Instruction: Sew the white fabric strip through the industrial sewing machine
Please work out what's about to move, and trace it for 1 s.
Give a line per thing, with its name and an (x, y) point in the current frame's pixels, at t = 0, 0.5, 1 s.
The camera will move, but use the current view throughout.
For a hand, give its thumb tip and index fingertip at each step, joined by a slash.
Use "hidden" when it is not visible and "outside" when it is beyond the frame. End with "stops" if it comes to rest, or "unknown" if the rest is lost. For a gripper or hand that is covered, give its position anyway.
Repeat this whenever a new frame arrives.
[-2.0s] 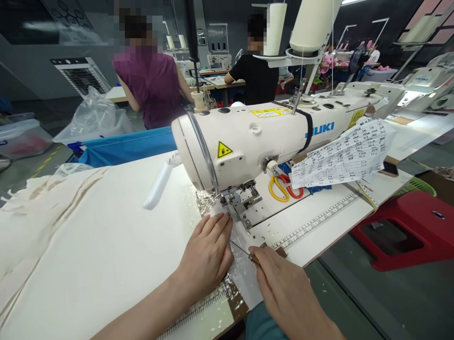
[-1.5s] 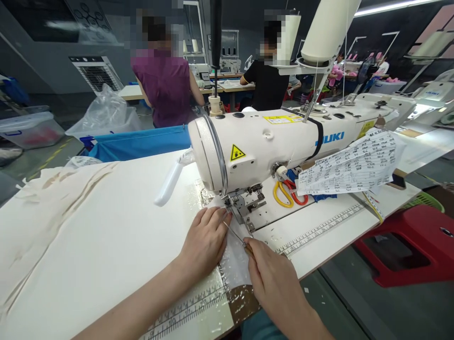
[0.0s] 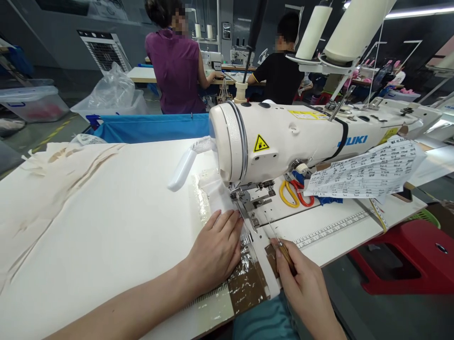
sheer white fabric strip: (223, 200) (219, 196) (216, 192)
wooden-handled awl: (281, 247) (282, 247) (265, 253)
left hand: (242, 241)/(245, 220) (241, 240)/(244, 219) (237, 227)/(239, 209)
right hand: (279, 251)/(269, 243) (278, 252)/(269, 245) (261, 253)/(250, 240)

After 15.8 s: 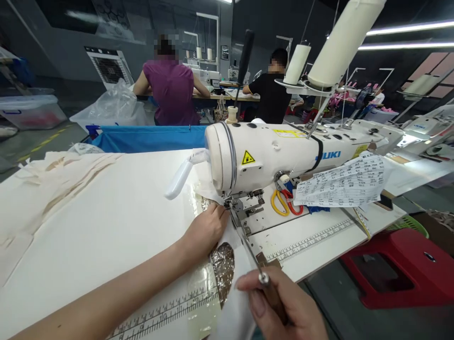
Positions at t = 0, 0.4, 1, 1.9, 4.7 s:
sheer white fabric strip: (240, 279) (234, 253) (234, 245) (231, 235) (246, 290)
wooden-handled awl: hidden (245, 271) (238, 233) (240, 229) hidden

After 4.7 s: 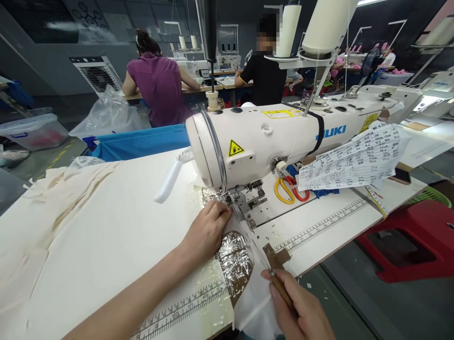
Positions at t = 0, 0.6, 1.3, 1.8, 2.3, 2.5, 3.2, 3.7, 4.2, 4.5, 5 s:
sheer white fabric strip: (255, 283) (249, 281) (239, 264) (234, 263) (230, 265) (234, 248) (228, 242) stops
wooden-handled awl: hidden (259, 258) (246, 239) (242, 242) (236, 261) (253, 236) (243, 227) stops
left hand: (220, 217)/(234, 212) (220, 221)/(234, 214) (223, 224)/(233, 218) (222, 221)/(232, 210) (226, 207)/(227, 211) (224, 207)/(227, 211) (225, 207)/(227, 211) (226, 208)/(227, 211) (226, 206)/(226, 211) (224, 208)/(226, 208) (223, 207)/(223, 212)

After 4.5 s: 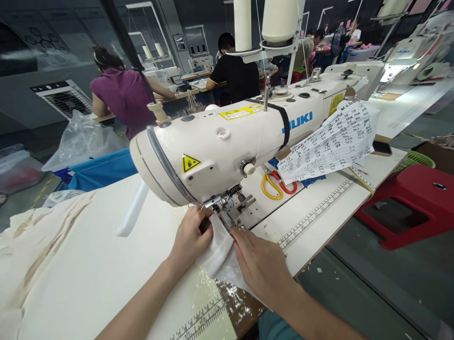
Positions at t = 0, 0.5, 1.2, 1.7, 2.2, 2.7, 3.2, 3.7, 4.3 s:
sheer white fabric strip: (221, 255) (220, 254) (244, 287) (245, 286) (248, 283) (242, 275) (236, 268) (230, 263) (223, 238)
wooden-handled awl: (230, 231) (231, 233) (271, 292) (266, 287) (259, 270) (254, 269) (242, 257) (239, 255) (261, 259)
left hand: (211, 219)/(214, 218) (210, 218)/(211, 223) (216, 237)/(224, 223) (218, 244)/(223, 222) (222, 247)/(224, 222) (227, 255)/(230, 231) (220, 243)/(222, 221) (219, 240)/(222, 223) (229, 249)/(228, 227)
right hand: (238, 243)/(231, 230) (239, 241)/(231, 229) (279, 299)/(263, 289) (280, 297)/(259, 283) (271, 281)/(255, 266) (267, 277)/(249, 264) (254, 264)/(238, 256) (248, 263)/(235, 256) (266, 267)/(253, 257)

